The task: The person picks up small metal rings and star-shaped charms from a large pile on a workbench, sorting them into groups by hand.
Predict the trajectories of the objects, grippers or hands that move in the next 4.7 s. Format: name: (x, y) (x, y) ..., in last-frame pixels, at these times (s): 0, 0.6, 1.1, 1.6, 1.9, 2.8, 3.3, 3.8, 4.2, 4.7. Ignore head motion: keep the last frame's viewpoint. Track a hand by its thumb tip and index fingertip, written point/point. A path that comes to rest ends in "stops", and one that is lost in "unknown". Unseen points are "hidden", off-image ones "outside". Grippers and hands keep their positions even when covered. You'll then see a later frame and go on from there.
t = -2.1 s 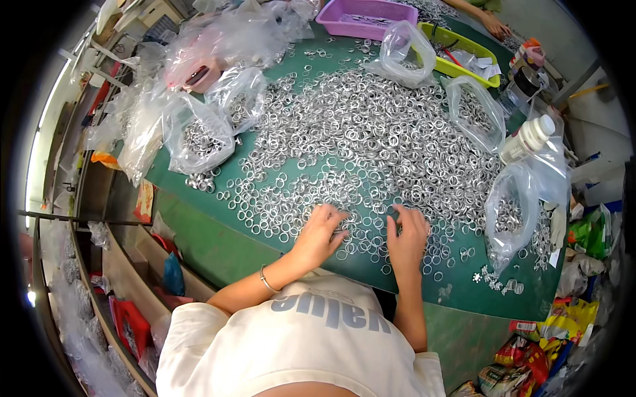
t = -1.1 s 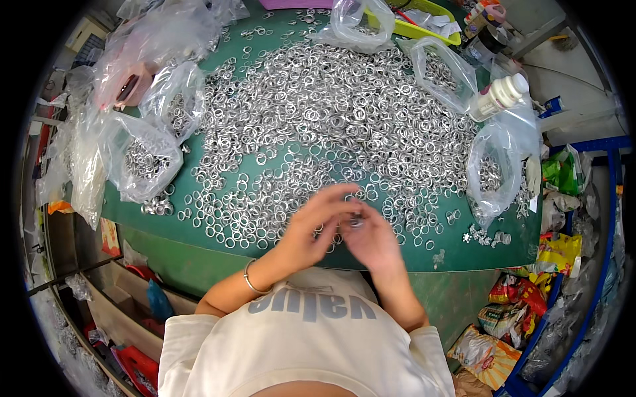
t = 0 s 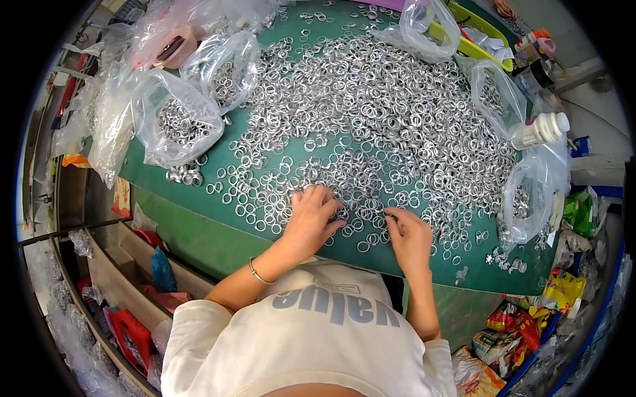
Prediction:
handful of silver metal rings: hidden hidden hidden (311, 206) (310, 209) (306, 215) (298, 213) (304, 217) (319, 204) (339, 187)
small bunch of silver metal rings: hidden hidden hidden hidden hidden hidden (399, 213) (387, 191) (426, 212) (421, 212)
left hand: (339, 220)/(340, 208) (336, 226)/(344, 211) (343, 221)/(346, 207) (316, 208)/(324, 197) (321, 215)/(330, 211) (305, 196)/(320, 188) (293, 195)/(309, 188) (302, 197)/(317, 191) (343, 201)/(354, 198) (337, 189)/(355, 163)
right hand: (389, 219)/(389, 213) (507, 222)/(511, 200) (388, 236)/(395, 201) (408, 212)/(409, 204) (373, 218)/(376, 208) (362, 190)/(363, 181) (409, 178)/(394, 179) (391, 191)/(391, 195) (432, 190)/(424, 205) (377, 181)/(383, 177)

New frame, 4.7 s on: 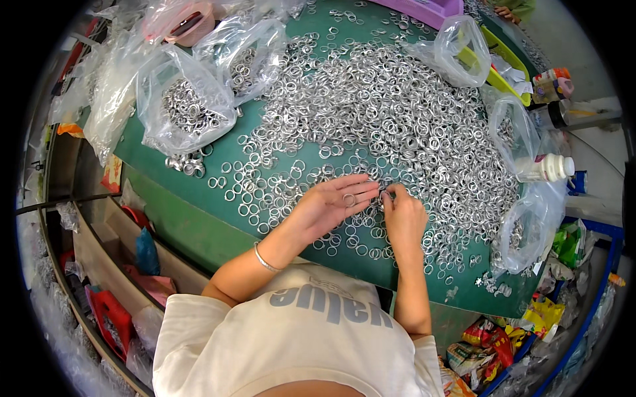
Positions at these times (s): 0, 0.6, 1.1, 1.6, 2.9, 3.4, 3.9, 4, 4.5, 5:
handful of silver metal rings: (349, 199) (344, 203) hidden hidden hidden hidden (330, 191) (334, 202) (334, 212) hidden
small bunch of silver metal rings: (425, 233) (419, 231) (406, 196) hidden (427, 205) (418, 203) (408, 200) (407, 200) (420, 199) hidden
left hand: (347, 202)/(366, 177) (344, 202)/(360, 189) (335, 191)/(347, 176) (377, 198)/(381, 190) (347, 173)/(350, 165) (359, 190)/(359, 186) (345, 194)/(346, 196) (347, 204)/(348, 202) (343, 212)/(344, 205) (363, 205)/(367, 187)
right hand: (384, 195)/(390, 192) (422, 211)/(418, 206) (395, 191)/(403, 191) (396, 188)/(398, 183) (414, 196)/(416, 192) (398, 198)/(396, 194) (386, 192)/(388, 188) (391, 192)/(393, 187) (407, 201)/(408, 193) (399, 200)/(399, 193)

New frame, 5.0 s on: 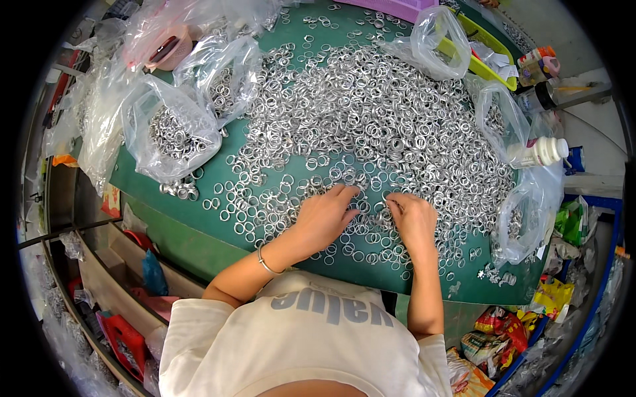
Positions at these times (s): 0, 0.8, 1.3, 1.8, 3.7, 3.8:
small bunch of silver metal rings: hidden hidden (437, 231) (439, 208) (425, 241) (423, 242)
left hand: (355, 212)/(357, 194) (374, 198)/(380, 198) (401, 197)/(396, 193) (396, 196)/(394, 195) (383, 200)/(393, 195) (382, 199)/(392, 195)
right hand: (391, 202)/(391, 196) (406, 208)/(403, 199) (441, 217)/(437, 212) (427, 199)/(430, 196) (438, 219)/(423, 232) (437, 219)/(421, 233)

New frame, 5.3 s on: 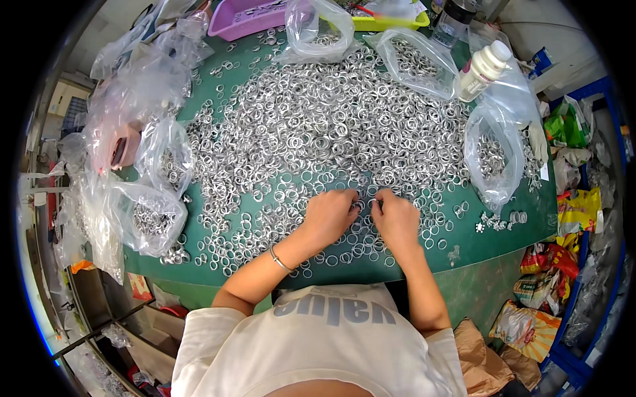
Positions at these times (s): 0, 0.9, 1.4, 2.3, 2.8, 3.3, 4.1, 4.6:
handful of silver metal rings: hidden (345, 204) hidden hidden (363, 207) (365, 218) (368, 235) (369, 222)
small bunch of silver metal rings: hidden (408, 216) (419, 229) (416, 219) (414, 213) hidden hidden hidden
left hand: (357, 210)/(351, 201) (352, 202)/(355, 201) (366, 215)/(367, 215) (394, 218)/(391, 207) (374, 193)/(376, 199) (360, 203)/(376, 209) (377, 211)/(383, 218) (391, 223)/(389, 227)
right hand: (375, 203)/(379, 198) (399, 209)/(393, 211) (407, 226)/(408, 217) (422, 211)/(425, 200) (421, 198)/(417, 201) (383, 214)/(386, 221) (426, 219)/(431, 210) (425, 220)/(430, 213)

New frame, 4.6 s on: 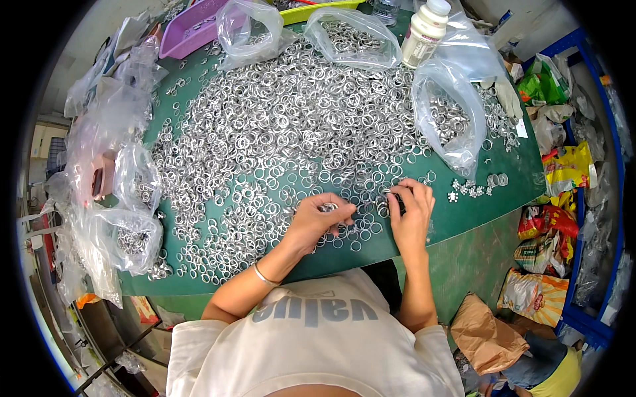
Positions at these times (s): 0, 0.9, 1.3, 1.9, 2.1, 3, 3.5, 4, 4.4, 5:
handful of silver metal rings: (327, 208) (331, 206) hidden hidden hidden (330, 222) (318, 224) (317, 252) (322, 252) (328, 235)
few silver metal rings: hidden hidden hidden hidden hidden (394, 216) (398, 212) (401, 207) (404, 204) (381, 204)
left hand: (350, 206)/(350, 210) (344, 195)/(347, 200) (324, 182)/(328, 191) (331, 189)/(335, 184) (330, 192)/(336, 188) (332, 205)/(337, 213) (336, 215)/(333, 236) (327, 227)/(323, 248) (330, 232)/(339, 243) (327, 210)/(344, 209)
right hand: (390, 198)/(394, 189) (404, 196)/(405, 202) (360, 198)/(364, 199) (358, 208)/(366, 196) (357, 205)/(364, 197) (394, 216)/(386, 194) (377, 217)/(379, 211) (368, 216)/(366, 213) (405, 188)/(400, 195) (384, 191)/(378, 189)

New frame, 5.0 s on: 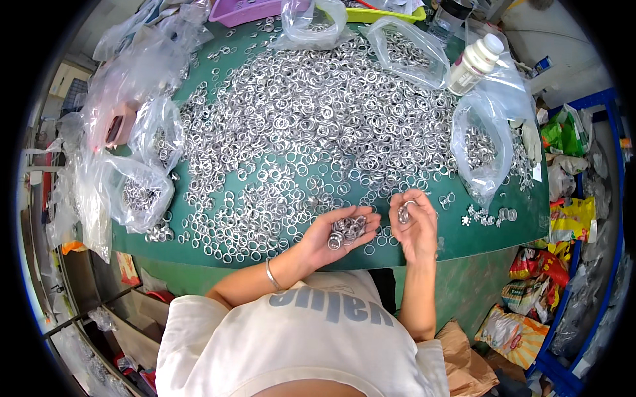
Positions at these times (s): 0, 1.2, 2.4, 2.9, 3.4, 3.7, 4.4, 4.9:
few silver metal rings: hidden hidden hidden (233, 206) (233, 193) (233, 184) hidden hidden
few silver metal rings: hidden hidden hidden hidden (292, 179) (290, 175) (285, 167) (298, 175)
left hand: (351, 207)/(367, 210) (127, 175)/(125, 172) (253, 202)/(249, 200) (240, 208)/(241, 195) (258, 189)/(261, 183) (235, 182)/(237, 184) (239, 173)/(240, 186) (267, 186)/(263, 184)
right hand: (410, 201)/(405, 198) (354, 196)/(351, 187) (308, 188)/(305, 180) (286, 191)/(279, 186) (292, 175)/(289, 161) (278, 174)/(275, 168) (275, 172)/(276, 170) (281, 179)/(279, 173)

